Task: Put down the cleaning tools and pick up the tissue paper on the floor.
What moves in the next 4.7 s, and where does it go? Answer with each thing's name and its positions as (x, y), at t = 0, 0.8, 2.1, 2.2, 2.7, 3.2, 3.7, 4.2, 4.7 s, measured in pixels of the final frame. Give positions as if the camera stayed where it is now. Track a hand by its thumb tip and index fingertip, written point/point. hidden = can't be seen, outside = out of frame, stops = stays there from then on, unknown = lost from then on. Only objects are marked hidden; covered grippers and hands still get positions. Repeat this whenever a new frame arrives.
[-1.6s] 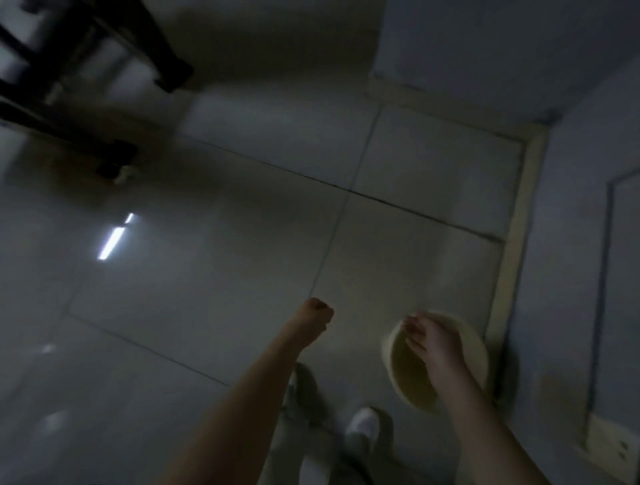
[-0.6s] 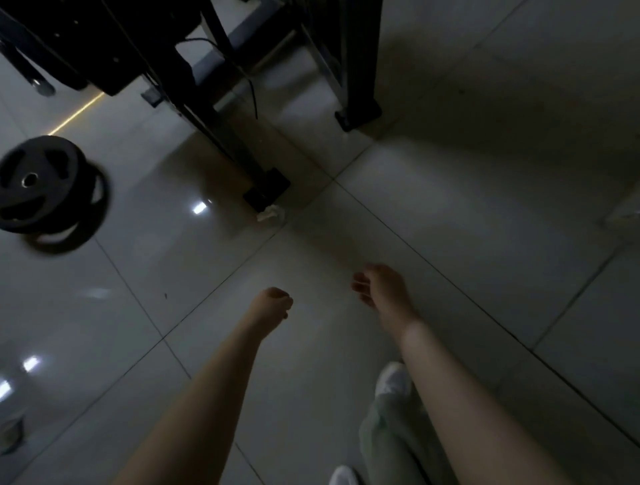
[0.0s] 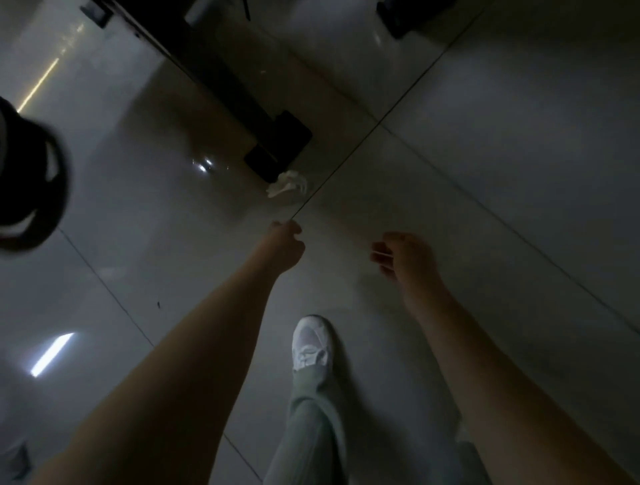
crumpled white tissue: (287, 184) (308, 196) hidden hidden hidden hidden hidden hidden hidden
left hand: (298, 242)/(296, 228) (294, 200)/(297, 198) unknown
right hand: (386, 236)/(382, 236) (376, 244)/(372, 243) unknown

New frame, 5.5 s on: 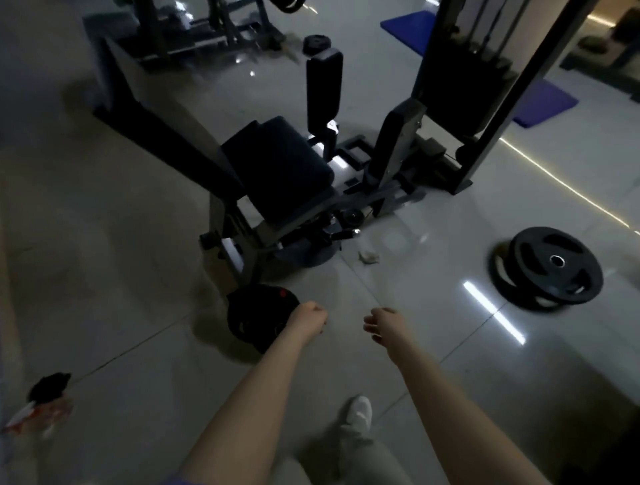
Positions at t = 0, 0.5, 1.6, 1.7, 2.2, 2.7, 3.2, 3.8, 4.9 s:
crumpled white tissue: (369, 257) (369, 257) (369, 257) (369, 257) (369, 257) (374, 263) (387, 255) (363, 249) outside
left hand: (322, 316)/(327, 321) (345, 238)/(346, 244) (359, 227)/(357, 235) (358, 229)/(357, 235) (358, 227)/(358, 233) (359, 225)/(359, 230) (357, 231)/(355, 233) (340, 266)/(342, 268) outside
right hand: (374, 312)/(369, 315) (404, 247)/(399, 250) (379, 255)/(379, 256) (379, 255)/(379, 255) (376, 260)/(376, 250) (378, 263)/(380, 261) (391, 256)/(393, 257) (365, 247)/(369, 254) outside

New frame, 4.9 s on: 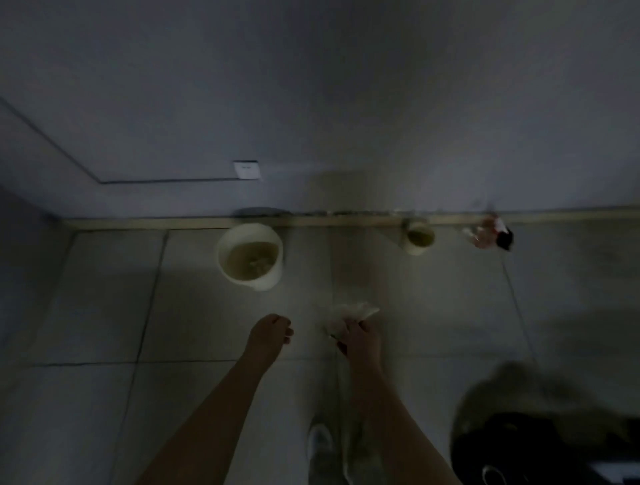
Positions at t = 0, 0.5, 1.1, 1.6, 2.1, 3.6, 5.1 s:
crumpled white tissue: (352, 317) (252, 231) (231, 222) hidden hidden hidden hidden
left hand: (285, 324)/(290, 329) (222, 266)/(226, 264) (217, 241)/(219, 240) (265, 190)/(268, 197) (432, 157)/(433, 163) outside outside
right hand: (343, 324)/(335, 326) (257, 238)/(251, 240) (261, 240)/(260, 242) (309, 207)/(307, 207) (483, 195)/(475, 190) outside outside

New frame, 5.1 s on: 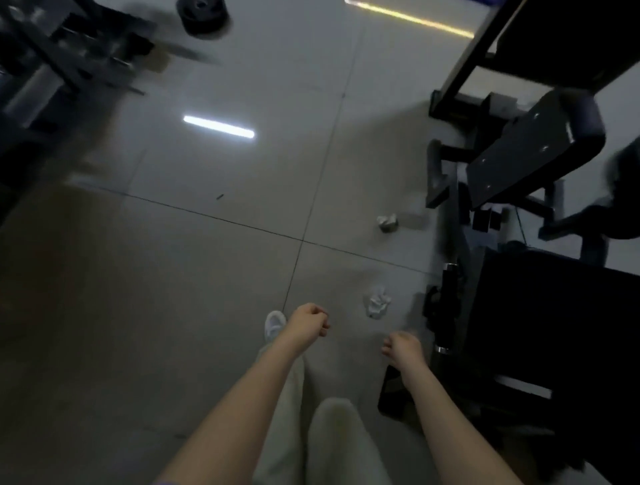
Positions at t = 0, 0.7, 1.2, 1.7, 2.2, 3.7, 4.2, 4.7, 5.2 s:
crumpled white tissue: (377, 303) (377, 303) (380, 296) (386, 275) (388, 215) (380, 241) (409, 222) (454, 239) (499, 378)
crumpled white tissue: (387, 222) (387, 222) (387, 222) (387, 222) hidden (385, 236) (416, 216) (465, 236) (514, 386)
left hand: (319, 317)/(326, 316) (338, 261)/(341, 265) (347, 243)/(352, 245) (344, 237)/(348, 238) (350, 219)/(354, 219) (360, 226)/(365, 227) (380, 199)/(385, 202) (395, 192)/(401, 199) (463, 290)/(463, 299)
right hand: (392, 340)/(387, 339) (379, 286)/(376, 290) (368, 296)/(380, 296) (382, 278)/(386, 279) (391, 217)/(396, 211) (386, 233)/(385, 237) (419, 216)/(412, 220) (465, 238)/(457, 232) (507, 388)/(507, 387)

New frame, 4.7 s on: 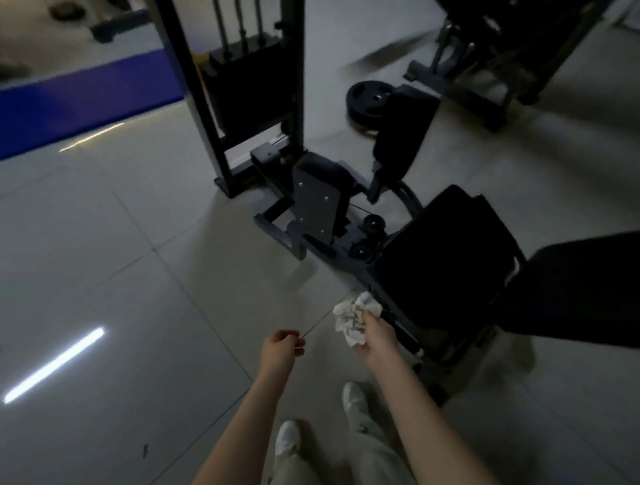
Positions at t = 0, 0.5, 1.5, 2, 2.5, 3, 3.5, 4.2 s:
crumpled white tissue: (355, 320) (474, 387) outside outside outside outside outside hidden
crumpled white tissue: (359, 314) (482, 387) outside outside outside outside outside hidden
left hand: (291, 341)/(299, 337) (402, 368)/(407, 370) unknown
right hand: (360, 313)/(352, 315) (481, 388)/(482, 393) outside outside outside outside outside outside

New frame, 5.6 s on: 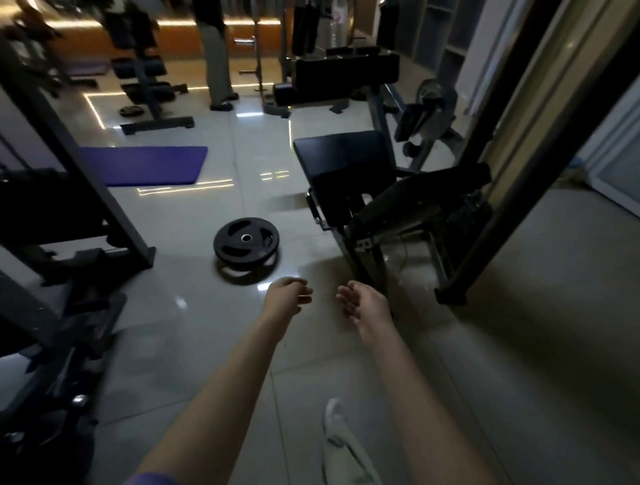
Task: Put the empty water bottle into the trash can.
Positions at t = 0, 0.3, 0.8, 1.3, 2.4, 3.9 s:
clear plastic water bottle with red and white label: (339, 22) (339, 22) (339, 22) (339, 22) (338, 17) (326, 41)
left hand: (300, 288)/(308, 283) (285, 200)/(293, 196) (283, 124)/(289, 120) (287, 62)/(288, 62) (307, 30)/(303, 26) (286, 55)/(290, 53)
right hand: (355, 288)/(347, 283) (328, 197)/(321, 193) (321, 117)/(316, 115) (314, 68)/(311, 65) (326, 25)/(346, 22) (315, 50)/(326, 51)

